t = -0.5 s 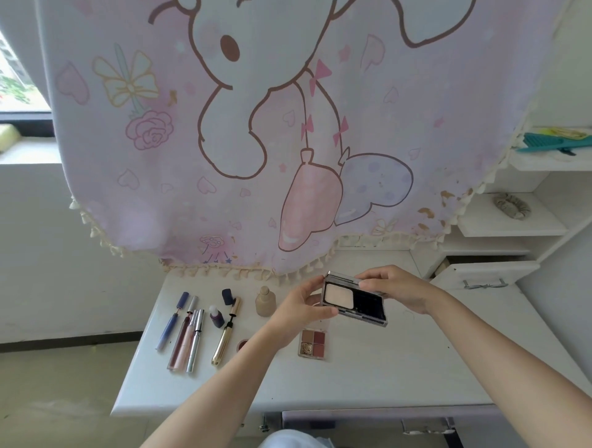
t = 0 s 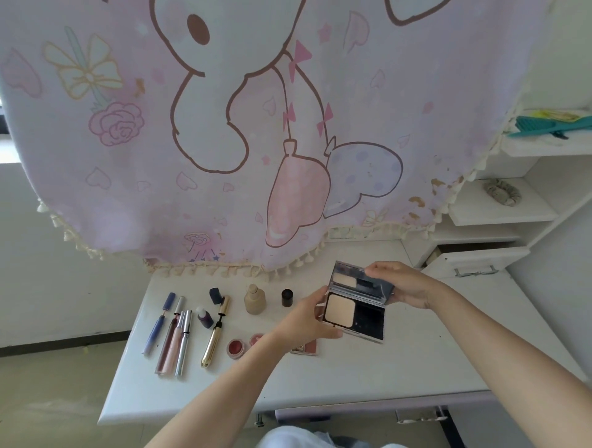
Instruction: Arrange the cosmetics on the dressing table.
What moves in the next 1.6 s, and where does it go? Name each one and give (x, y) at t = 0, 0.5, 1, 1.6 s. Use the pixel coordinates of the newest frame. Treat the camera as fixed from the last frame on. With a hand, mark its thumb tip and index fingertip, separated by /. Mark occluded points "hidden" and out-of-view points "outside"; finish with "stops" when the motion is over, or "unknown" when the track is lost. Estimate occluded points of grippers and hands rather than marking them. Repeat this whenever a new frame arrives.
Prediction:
silver and black powder compact: (356, 309) (363, 311) (368, 310) (372, 313)
left hand: (340, 334)/(343, 293) (352, 329)/(350, 304) (361, 327)/(347, 304) (365, 328)/(348, 307)
right hand: (362, 271)/(361, 278) (366, 285)/(367, 290) (370, 283)/(369, 289) (374, 287)/(375, 295)

